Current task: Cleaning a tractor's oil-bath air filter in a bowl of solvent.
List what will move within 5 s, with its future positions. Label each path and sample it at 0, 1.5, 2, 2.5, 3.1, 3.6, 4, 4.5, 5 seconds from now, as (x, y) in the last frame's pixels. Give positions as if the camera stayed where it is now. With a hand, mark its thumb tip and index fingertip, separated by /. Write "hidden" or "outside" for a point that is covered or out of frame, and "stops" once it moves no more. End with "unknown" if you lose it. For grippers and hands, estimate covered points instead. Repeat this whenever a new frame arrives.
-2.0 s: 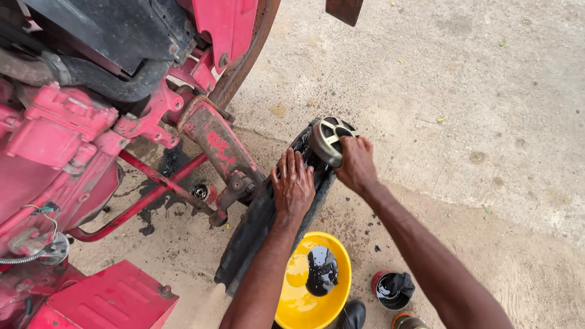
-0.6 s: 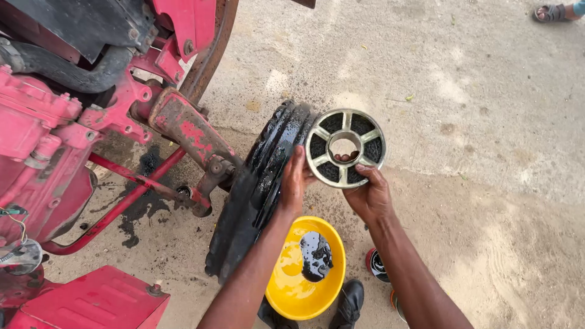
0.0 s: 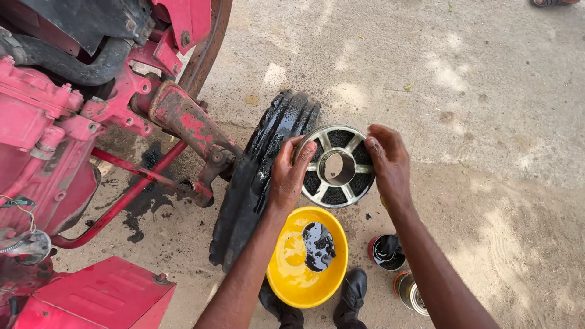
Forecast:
round metal mesh filter element: (336, 166) (331, 165) (331, 172) (332, 174) (320, 172) (337, 181) (342, 188) (340, 193) (335, 160)
left hand: (310, 145)/(310, 140) (328, 158)/(304, 147) (321, 160)/(300, 151) (316, 160)/(302, 154) (294, 158)/(289, 157) (317, 163)/(311, 155) (320, 163)/(319, 155) (323, 163)/(322, 164) (300, 134)/(309, 138)
right hand: (368, 140)/(371, 129) (353, 140)/(354, 143) (356, 138)/(360, 139) (363, 141)/(361, 144) (397, 140)/(397, 146) (344, 151)/(346, 141) (353, 144)/(344, 153) (355, 148)/(346, 165) (360, 175)/(342, 165)

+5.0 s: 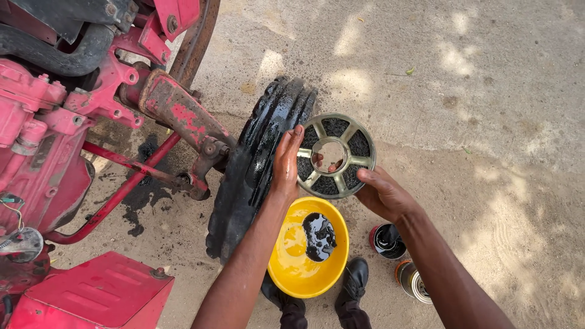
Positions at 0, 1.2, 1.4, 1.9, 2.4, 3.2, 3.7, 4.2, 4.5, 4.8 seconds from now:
round metal mesh filter element: (333, 156) (352, 68) (402, 28) (337, 82) (341, 86) (351, 166) (369, 213) (322, 237) (309, 238) (307, 232)
left hand: (295, 130)/(306, 134) (296, 119)/(283, 95) (295, 122)/(281, 98) (295, 124)/(281, 97) (293, 125)/(280, 96) (343, 132)/(342, 132) (363, 180)/(356, 186) (313, 234)/(310, 225) (301, 238)/(297, 230) (299, 234)/(295, 224)
right hand: (358, 172)/(341, 161) (351, 88)/(361, 70) (372, 52)/(399, 38) (335, 98)/(347, 77) (337, 107)/(344, 85) (394, 149)/(364, 150) (402, 178)/(382, 192) (348, 215)/(341, 214) (328, 237)/(327, 223) (326, 237)/(318, 229)

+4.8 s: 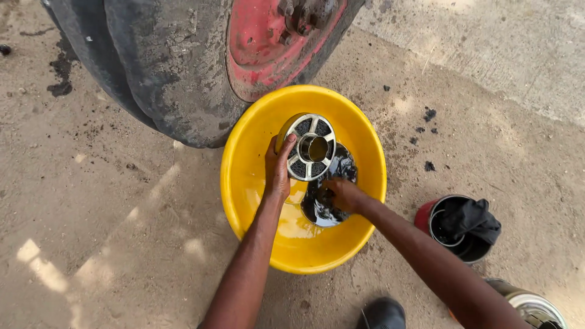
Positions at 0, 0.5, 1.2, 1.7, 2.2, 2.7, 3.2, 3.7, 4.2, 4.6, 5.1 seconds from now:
round metal mesh filter element: (307, 147) (314, 149) (323, 151) (311, 150) (311, 155) (317, 165) (331, 169) (312, 146) (309, 162) (308, 164) (327, 174)
small black soaked rag: (327, 192) (327, 219) (341, 142) (332, 196) (329, 198) (334, 201) (321, 173) (319, 221) (328, 215) (328, 227) (332, 167)
left hand: (291, 137)/(291, 130) (303, 143)/(298, 134) (322, 144)/(315, 132) (284, 134)/(288, 127) (279, 139)/(281, 132) (299, 142)/(304, 142) (313, 149)/(318, 137) (290, 139)/(290, 129) (294, 143)/(296, 136) (299, 145)/(293, 140) (320, 152)/(316, 147)
right hand: (333, 200)/(325, 185) (331, 198)/(326, 189) (332, 120)/(336, 119) (336, 199)/(325, 190) (330, 182)/(332, 170) (325, 184)/(319, 178) (322, 170)/(310, 156) (329, 216)/(312, 205) (332, 215)/(324, 200) (326, 211)/(327, 196) (327, 154)/(325, 149)

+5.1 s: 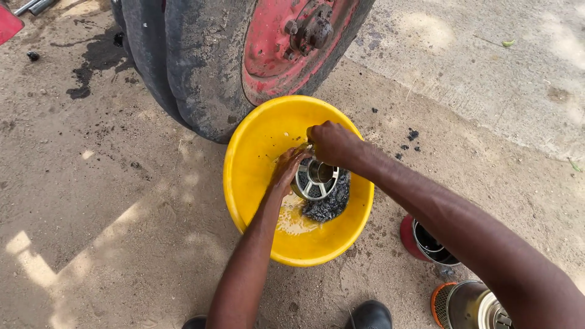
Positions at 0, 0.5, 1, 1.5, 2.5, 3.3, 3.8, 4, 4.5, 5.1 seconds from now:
round metal mesh filter element: (315, 175) (317, 167) (311, 156) (309, 158) (326, 170) (298, 158) (302, 156) (303, 160) (302, 149) (302, 141)
small black soaked rag: (319, 151) (316, 140) (325, 198) (305, 214) (319, 138) (321, 212) (334, 193) (321, 150) (325, 147) (324, 190)
left hand: (309, 152)/(305, 150) (301, 145)/(302, 141) (289, 139)/(291, 142) (289, 144)/(291, 143) (304, 151)/(307, 148) (287, 145)/(283, 139) (292, 146)/(285, 136) (300, 150)/(296, 138) (279, 142)/(280, 128) (270, 135)/(276, 130)
right hand: (315, 147)/(314, 143) (316, 133)/(313, 132) (327, 206)/(322, 178) (312, 224)/(307, 207) (316, 140)/(314, 135) (323, 204)/(321, 193) (333, 173)/(321, 184) (314, 151)/(311, 145) (324, 148)/(320, 146) (329, 169)/(335, 169)

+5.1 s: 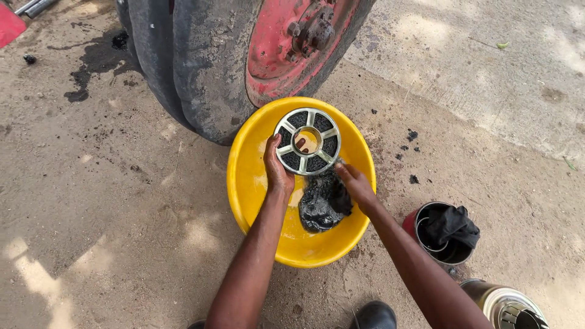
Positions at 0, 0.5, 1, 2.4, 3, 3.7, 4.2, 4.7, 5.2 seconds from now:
round metal mesh filter element: (307, 142) (329, 113) hidden hidden outside outside hidden hidden outside
left hand: (276, 137)/(281, 130) (280, 106)/(301, 113) outside outside outside outside unknown
right hand: (334, 170)/(338, 169) (344, 99)/(338, 101) unknown

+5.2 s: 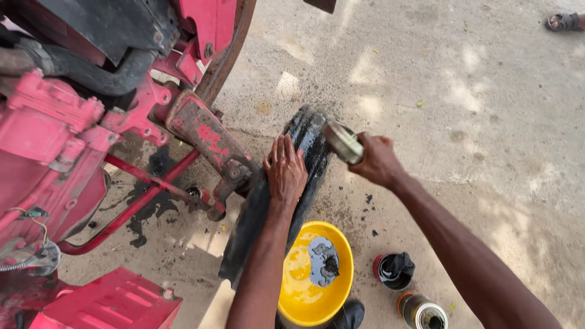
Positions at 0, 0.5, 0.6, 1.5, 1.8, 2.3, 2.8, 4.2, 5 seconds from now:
round metal mesh filter element: (343, 143) (361, 110) (392, 61) (385, 78) (415, 32) (374, 96) (356, 149) (355, 89) (390, 133)
left hand: (299, 156)/(285, 139) (300, 157)/(286, 142) (300, 159)/(286, 144) (305, 159)/(290, 144) (305, 162)/(290, 146) (305, 161)/(291, 145) (298, 158)/(309, 149) (295, 160)/(282, 137) (306, 138)/(306, 130)
right hand: (355, 153)/(360, 134) (369, 133)/(369, 112) (374, 110)/(384, 84) (366, 101)/(382, 85) (387, 79)/(413, 54) (358, 121)/(363, 107) (371, 170)/(366, 159) (349, 120)/(361, 97) (395, 143)/(394, 127)

